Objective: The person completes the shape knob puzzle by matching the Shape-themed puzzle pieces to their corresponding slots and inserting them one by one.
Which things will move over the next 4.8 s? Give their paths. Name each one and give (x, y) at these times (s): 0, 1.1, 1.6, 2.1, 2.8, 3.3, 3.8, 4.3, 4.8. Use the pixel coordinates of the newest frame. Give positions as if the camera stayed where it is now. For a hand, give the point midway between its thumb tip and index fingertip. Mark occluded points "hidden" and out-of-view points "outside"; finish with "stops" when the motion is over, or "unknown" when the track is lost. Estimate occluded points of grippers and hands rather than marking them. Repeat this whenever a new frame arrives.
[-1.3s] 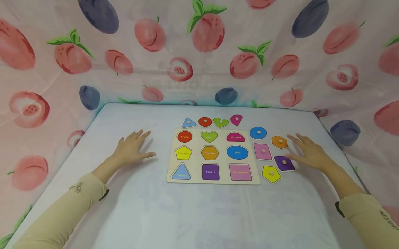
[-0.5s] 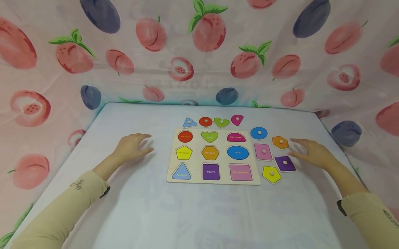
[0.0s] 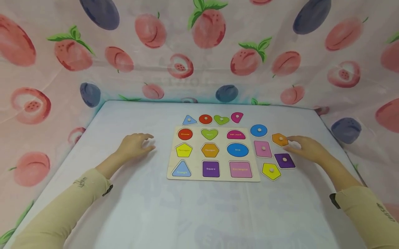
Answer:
left hand: (155, 142) (168, 149) (174, 153) (173, 157) (173, 158) stops
right hand: (285, 144) (253, 133) (237, 127) (222, 121) (212, 117) (208, 118) stops

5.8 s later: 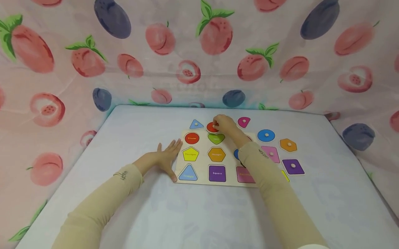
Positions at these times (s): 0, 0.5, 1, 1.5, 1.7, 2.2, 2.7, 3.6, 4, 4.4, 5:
red circle puzzle piece: (213, 127) (210, 129) (206, 133) (198, 134) (195, 135) (192, 137) stops
right hand: (215, 128) (211, 129) (207, 132) (201, 134) (197, 134) (194, 136) (193, 137) (194, 136) (195, 136) (200, 131) (215, 125)

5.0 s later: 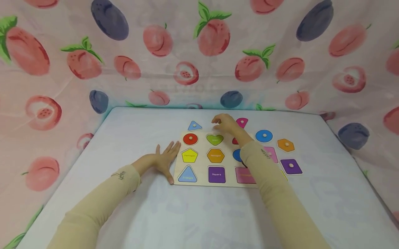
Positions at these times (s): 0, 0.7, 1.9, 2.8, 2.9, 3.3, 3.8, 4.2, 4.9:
green heart puzzle piece: (226, 125) (225, 126) (225, 125) (224, 125) (223, 125) (221, 126) (220, 130) (220, 132) (217, 135)
right hand: (214, 125) (224, 123) (227, 125) (226, 124) (226, 124) (224, 125) (223, 128) (223, 130) (219, 133)

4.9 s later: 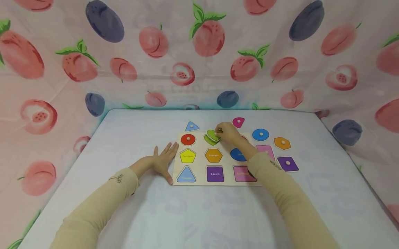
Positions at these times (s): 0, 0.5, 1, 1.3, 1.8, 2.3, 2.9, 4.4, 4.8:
right hand: (216, 133) (213, 136) (213, 137) (213, 138) (213, 139) (213, 138) (215, 137) (239, 124) (241, 124)

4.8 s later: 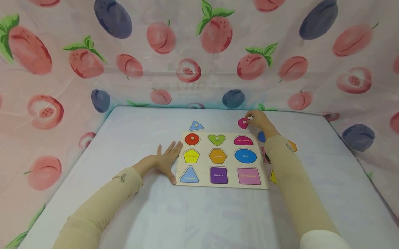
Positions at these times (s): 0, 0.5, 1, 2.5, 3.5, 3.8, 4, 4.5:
magenta semicircle puzzle piece: (244, 123) (244, 124) (243, 122) (244, 122) (247, 130) (246, 133) (246, 134) (245, 138)
right hand: (247, 121) (245, 121) (244, 121) (246, 121) (249, 130) (249, 132) (248, 134) (246, 137)

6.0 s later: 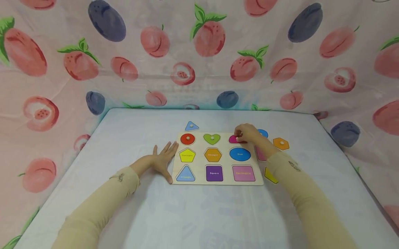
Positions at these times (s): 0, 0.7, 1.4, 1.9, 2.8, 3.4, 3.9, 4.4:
right hand: (237, 138) (238, 138) (249, 141) (257, 146) (272, 161) (273, 169) (272, 173) (272, 173)

